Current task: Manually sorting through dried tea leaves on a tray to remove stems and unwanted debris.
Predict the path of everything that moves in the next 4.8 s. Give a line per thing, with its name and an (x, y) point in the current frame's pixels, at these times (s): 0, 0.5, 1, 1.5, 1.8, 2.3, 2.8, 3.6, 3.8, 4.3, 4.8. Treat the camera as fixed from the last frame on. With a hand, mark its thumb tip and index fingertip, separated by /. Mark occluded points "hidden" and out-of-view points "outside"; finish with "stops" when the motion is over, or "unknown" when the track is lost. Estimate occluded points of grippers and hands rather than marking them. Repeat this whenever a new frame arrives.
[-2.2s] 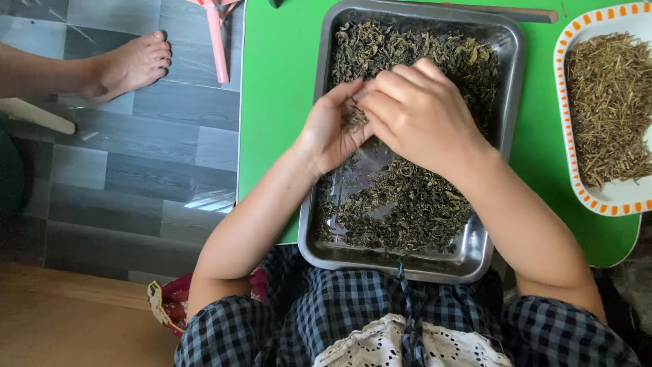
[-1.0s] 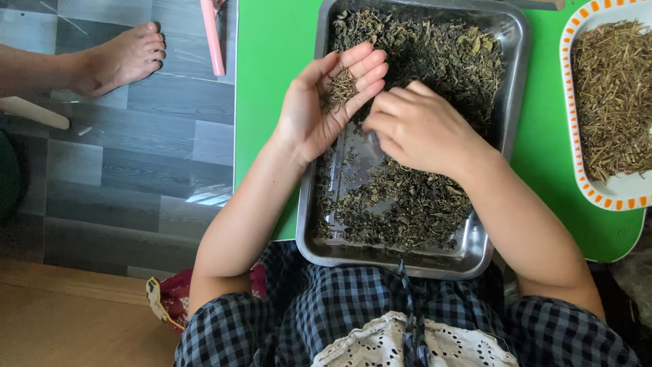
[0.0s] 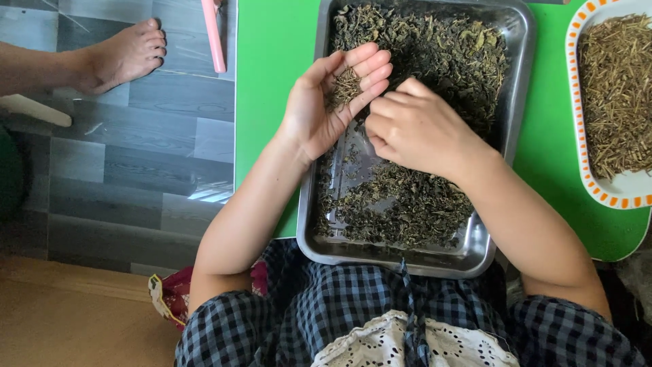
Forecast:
handful of brown tea stems: (344, 88) (345, 87) (355, 96) (320, 71) (322, 72) (336, 79) (356, 99) (321, 69) (327, 73) (335, 78) (358, 99)
left hand: (340, 55)/(376, 48) (340, 54)/(376, 49) (352, 68)/(365, 67) (311, 37)/(346, 23) (313, 39)/(349, 25) (328, 46)/(364, 37) (357, 64)/(390, 61) (308, 35)/(347, 21) (317, 39)/(354, 27) (329, 44)/(363, 37) (362, 68)/(395, 67)
right hand: (369, 144)/(373, 135) (376, 131)/(378, 138) (370, 107)/(377, 97) (376, 134)/(360, 128) (375, 139)/(364, 129) (368, 134)/(370, 133) (379, 89)/(373, 81) (358, 148)/(346, 140) (362, 141)/(353, 134) (371, 148)/(365, 140) (377, 98)/(386, 104)

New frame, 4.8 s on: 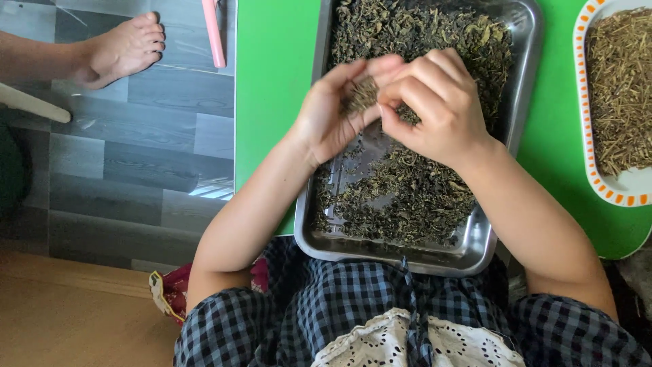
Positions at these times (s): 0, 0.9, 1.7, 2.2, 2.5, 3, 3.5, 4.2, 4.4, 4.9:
handful of brown tea stems: (361, 96) (316, 61) (321, 63) (329, 70) (353, 92) (316, 62) (317, 62) (317, 63) (322, 65) (333, 74)
left hand: (364, 64)/(399, 62) (303, 28)/(340, 10) (310, 30)/(347, 16) (320, 36)/(357, 23) (355, 58)/(387, 53) (303, 27)/(340, 11) (305, 27)/(341, 11) (305, 28)/(341, 13) (311, 31)/(347, 17) (326, 39)/(362, 30)
right hand: (380, 94)/(389, 101) (355, 134)/(332, 128) (349, 131)/(358, 136) (355, 133)/(358, 126) (362, 92)/(369, 81) (353, 123)/(345, 119) (349, 118)/(343, 116) (354, 117)/(344, 120) (358, 111)/(359, 124) (361, 128)/(363, 119)

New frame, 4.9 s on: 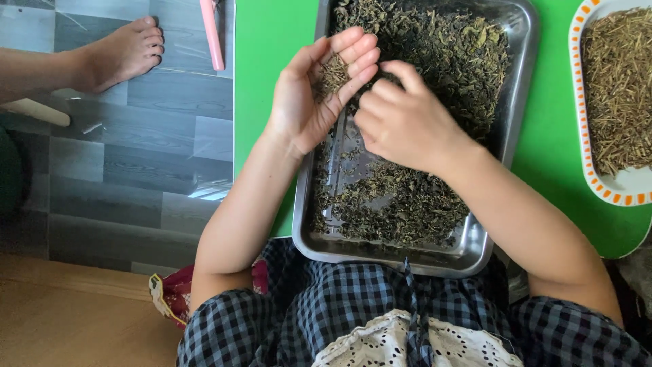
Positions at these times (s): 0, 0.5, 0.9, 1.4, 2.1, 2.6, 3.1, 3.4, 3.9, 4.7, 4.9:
handful of brown tea stems: (332, 75) (356, 93) (321, 65) (330, 71) (331, 70) (331, 70) (330, 70) (331, 72) (333, 72) (327, 68) (327, 69)
left hand: (326, 41)/(362, 32) (352, 59)/(387, 56) (309, 32)/(346, 17) (320, 37)/(357, 25) (322, 37)/(358, 25) (321, 37)/(358, 27) (321, 37)/(358, 27) (322, 38)/(357, 28) (323, 39)/(359, 30) (318, 35)/(354, 24) (318, 35)/(353, 24)
right hand: (360, 129)/(363, 120) (391, 80)/(379, 76) (384, 128)/(369, 136) (364, 126)/(364, 127) (369, 119)/(358, 120) (368, 131)/(354, 130) (363, 131)/(353, 131) (374, 123)/(352, 126) (356, 113)/(365, 125) (357, 105)/(366, 119) (349, 118)/(357, 127)

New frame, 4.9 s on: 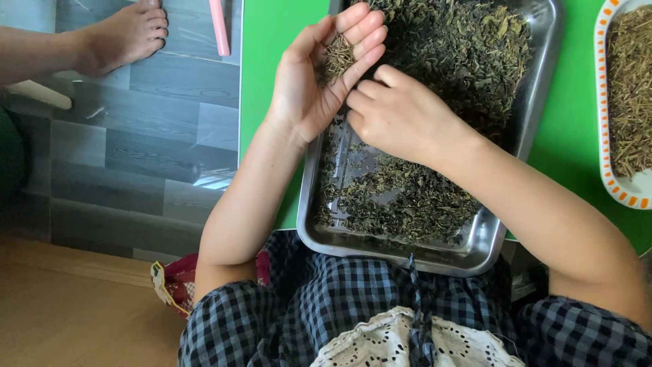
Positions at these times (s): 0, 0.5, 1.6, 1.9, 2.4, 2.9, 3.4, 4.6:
left hand: (329, 21)/(367, 9) (320, 18)/(357, 6) outside outside/(461, 13) (362, 220)/(372, 205) (390, 210)/(399, 187) (362, 193)/(366, 169) (373, 185)/(367, 170)
right hand: (359, 109)/(366, 119) (371, 109)/(373, 110) outside outside (462, 202)/(450, 192) (445, 138)/(423, 115) (418, 158)/(397, 146) (401, 144)/(402, 149)

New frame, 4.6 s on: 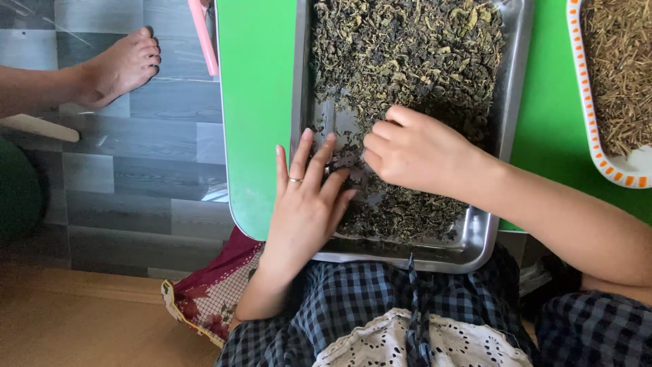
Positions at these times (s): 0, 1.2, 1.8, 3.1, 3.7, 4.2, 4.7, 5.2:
a few thin tea stems: hidden hidden (285, 179) (259, 175) (317, 186) (223, 177) (244, 174) (253, 172)
left hand: (355, 192)/(348, 177) (227, 162)/(241, 187) (266, 161)/(294, 131) (240, 160)/(261, 132) (300, 166)/(331, 141) (198, 170)/(211, 133) (219, 162)/(238, 132) (230, 159)/(252, 130)
right hand: (382, 147)/(384, 152) (385, 159)/(381, 161) (368, 161)/(361, 157) (364, 176)/(366, 182) (352, 190)/(342, 183) (375, 229)/(334, 213) (356, 199)/(353, 206) (343, 195)/(351, 205)

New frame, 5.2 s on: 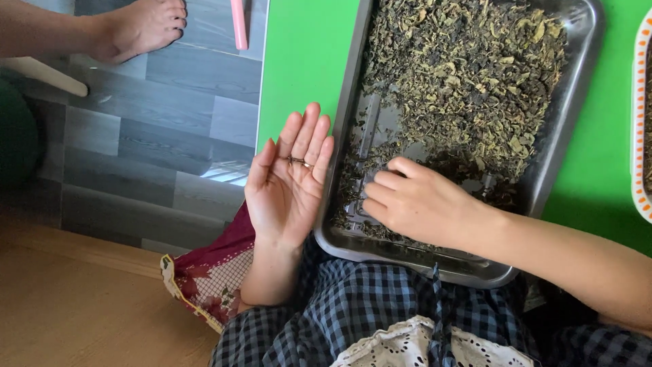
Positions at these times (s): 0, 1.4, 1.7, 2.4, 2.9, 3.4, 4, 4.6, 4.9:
a few thin tea stems: (293, 160) (322, 176) (267, 161) (290, 162) (300, 164) (303, 166) (358, 190) (282, 165) (285, 165)
left hand: (272, 143)/(299, 116) (311, 157)/(342, 134) (248, 149)/(267, 118) (272, 148)/(295, 119) (282, 147)/(307, 120) (285, 149)/(310, 122) (353, 165)/(385, 150) (260, 150)/(281, 119) (263, 148)/(286, 118)
right hand: (378, 196)/(384, 207) (423, 206)/(431, 200) (390, 197)/(381, 196) (389, 182)/(375, 177) (370, 191)/(364, 193) (373, 195)/(368, 194) (401, 190)/(396, 190) (369, 191)/(356, 190) (376, 193)/(361, 192)

